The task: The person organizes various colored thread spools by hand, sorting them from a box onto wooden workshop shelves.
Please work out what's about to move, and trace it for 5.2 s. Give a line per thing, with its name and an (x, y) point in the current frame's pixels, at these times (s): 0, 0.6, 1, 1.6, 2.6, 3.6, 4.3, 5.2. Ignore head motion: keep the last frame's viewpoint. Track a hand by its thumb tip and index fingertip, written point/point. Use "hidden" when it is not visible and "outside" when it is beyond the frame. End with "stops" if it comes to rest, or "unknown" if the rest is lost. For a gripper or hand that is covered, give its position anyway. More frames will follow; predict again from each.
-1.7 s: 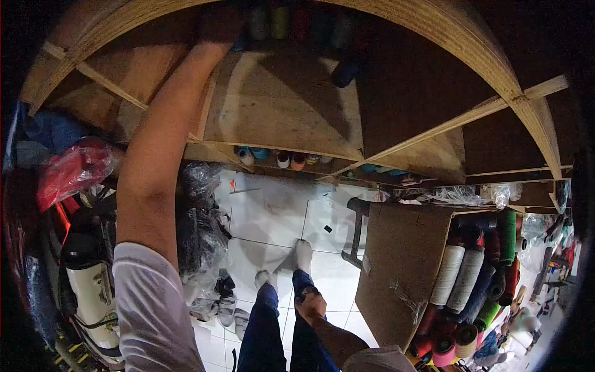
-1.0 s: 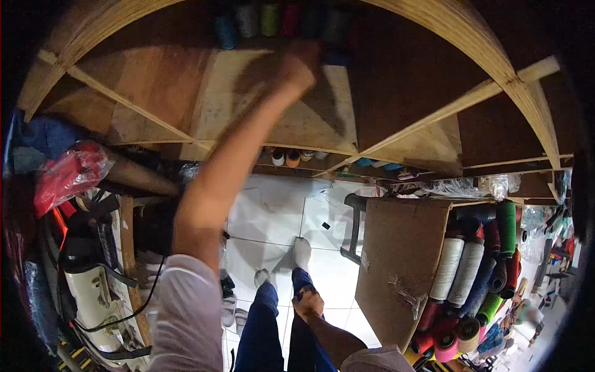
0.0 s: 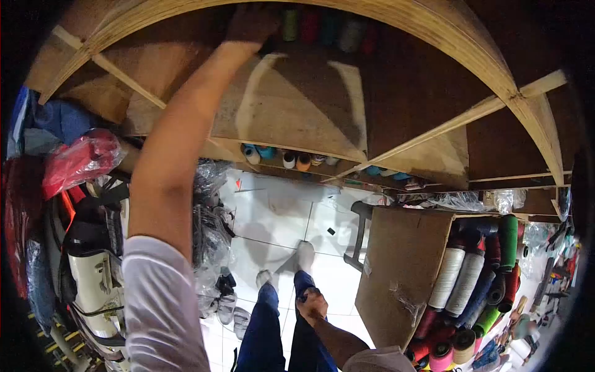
small white thread spool: (289, 160) (289, 160) (289, 160) (289, 160) (289, 160) (287, 161) (276, 157) (275, 158)
left hand: (280, 0)/outside (256, 8)/outside (266, 145)/(262, 130) (271, 164)/(268, 162) (280, 174)/(277, 167) (296, 165)/(286, 157) (281, 162)/(274, 159) (299, 168)/(286, 159)
right hand: (299, 300)/(307, 293) (295, 302)/(304, 295) stops

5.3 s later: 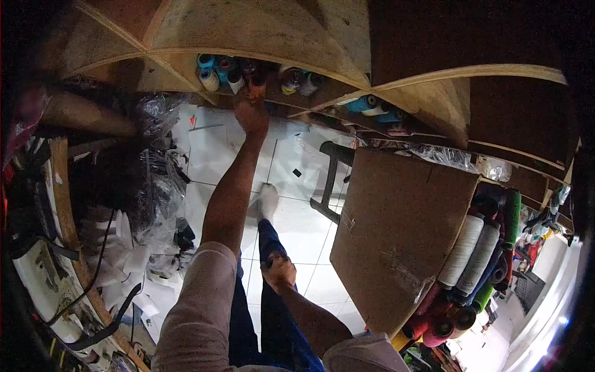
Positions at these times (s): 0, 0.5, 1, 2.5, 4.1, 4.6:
left hand: (262, 93)/(250, 86) (250, 95)/(248, 96) (300, 92)/(297, 90) (188, 294)/(186, 292) (228, 350)/(223, 347) (253, 321)/(249, 314)
right hand: (264, 265)/(272, 257) (266, 265)/(273, 257) (265, 266)/(272, 256) (281, 299)/(282, 293) (364, 338)/(360, 336) (426, 336)/(423, 325)

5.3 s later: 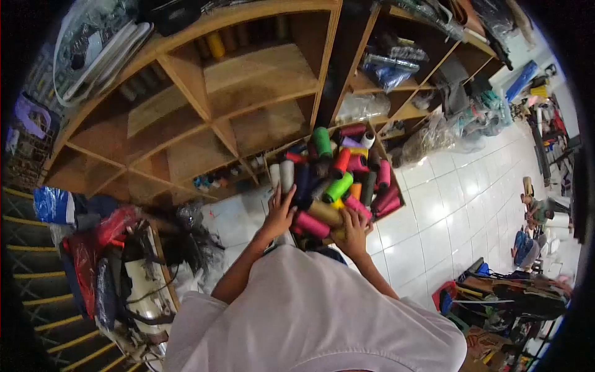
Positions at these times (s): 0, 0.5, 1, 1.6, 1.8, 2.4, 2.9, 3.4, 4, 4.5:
tan thread spool: (326, 214) (325, 213) (332, 210) (330, 206) (310, 215) (170, 206) (119, 115) (131, 106) (129, 110) (125, 105)
left hand: (295, 208)/(294, 187) (302, 227)/(296, 211) (304, 228)/(295, 211) (288, 239)/(274, 225) (277, 240)/(269, 229) (205, 260)/(206, 257) (200, 285)/(204, 286) (202, 287)/(206, 288) (201, 283)/(204, 283) (188, 276)/(191, 276)
right hand: (332, 236)/(342, 210) (333, 230)/(336, 205) (338, 224)/(340, 209) (333, 222)/(325, 212) (310, 238)/(304, 220) (170, 221)/(173, 205) (119, 127)/(130, 109) (132, 110)/(136, 90) (128, 111)/(137, 90) (139, 137)/(144, 127)

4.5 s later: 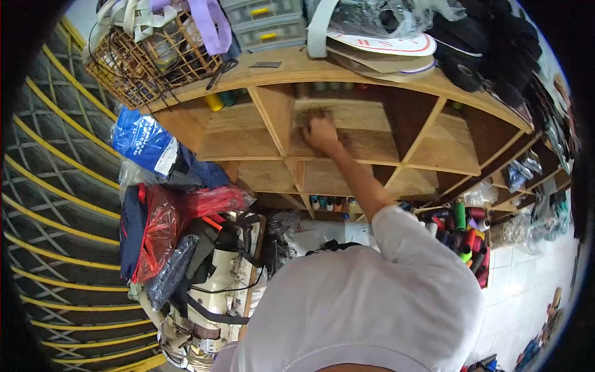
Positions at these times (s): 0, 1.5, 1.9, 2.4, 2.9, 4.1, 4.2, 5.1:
pink thread spool: hidden (442, 286) (440, 285) (437, 284) (385, 264) (319, 105) (319, 104) (319, 99)
yellow thread spool: hidden hidden (447, 300) (446, 301) (450, 286) (341, 105) (341, 105) (338, 99)
left hand: (278, 287)/(278, 287) (402, 278)/(401, 272) (436, 280)/(430, 272) (431, 272)/(427, 269) (373, 252)/(374, 247) (328, 109)/(307, 98) (327, 113)/(309, 102) (325, 106)/(313, 96)
right hand: (308, 133)/(314, 125) (446, 297)/(448, 294) (446, 306)/(458, 293) (447, 308)/(456, 294) (445, 298)/(449, 279) (338, 115)/(345, 100) (339, 115)/(347, 100) (333, 103)/(339, 90)

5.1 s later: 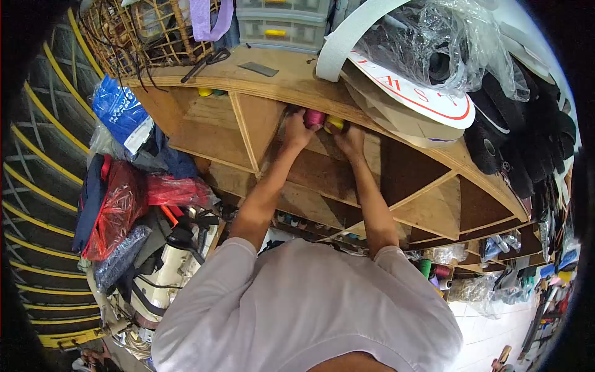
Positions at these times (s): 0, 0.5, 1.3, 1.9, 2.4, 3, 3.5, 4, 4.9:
pink thread spool: (314, 118) (310, 118) (317, 112) (322, 108) stops
yellow thread spool: (335, 124) (340, 125) hidden hidden (338, 109) stops
red thread spool: (428, 298) (428, 298) (428, 298) (428, 298) (428, 298) (428, 298) (428, 298) (432, 297) (438, 330)
left hand: (319, 127)/(309, 112) (312, 116)/(308, 109) (314, 123)/(310, 114) (319, 149)/(321, 139) (316, 186)/(321, 167) (345, 281)/(353, 272) (385, 341)/(389, 326) (405, 333)/(411, 323) (410, 335)/(420, 332)
right hand: (328, 126)/(339, 113) (331, 121)/(337, 114) (331, 121)/(340, 116) (329, 147)/(339, 142) (325, 193)/(342, 178) (360, 280)/(348, 267) (423, 316)/(422, 308) (425, 313)/(433, 302) (437, 341)/(439, 338)

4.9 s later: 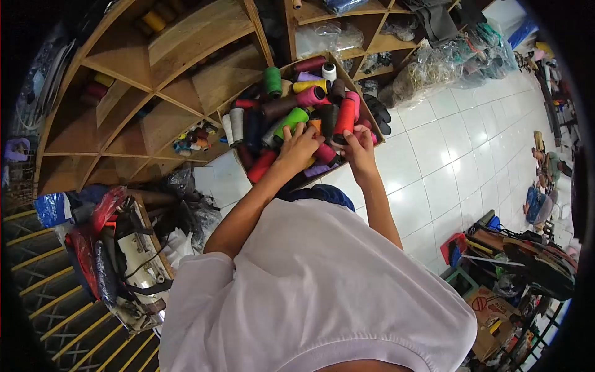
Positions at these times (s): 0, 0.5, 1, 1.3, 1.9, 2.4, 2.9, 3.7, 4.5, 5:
red thread spool: (345, 119) (274, 118) (155, 151) (118, 147) (110, 89) (108, 77) (108, 73) (102, 77) stops
light grey thread spool: (237, 125) (237, 125) (237, 125) (237, 125) (237, 125) (237, 125) (211, 117) (128, 54) (123, 77) (117, 80)
left hand: (309, 150)/(322, 139) (235, 185)/(231, 176) (213, 263)/(219, 265) (119, 170)/(119, 157) (116, 89)/(113, 87) (112, 74)/(108, 72) (114, 78)/(110, 81) (119, 85)/(117, 77) (118, 81)/(118, 72) (114, 79)/(115, 78)
right hand: (346, 132)/(353, 128) (273, 142)/(272, 120) (152, 167)/(153, 147) (122, 163)/(119, 139) (227, 130)/(238, 114) (234, 137)/(243, 121) (206, 123)/(217, 112) (112, 67)/(121, 54) (129, 57)/(133, 47) (120, 69)/(126, 51)

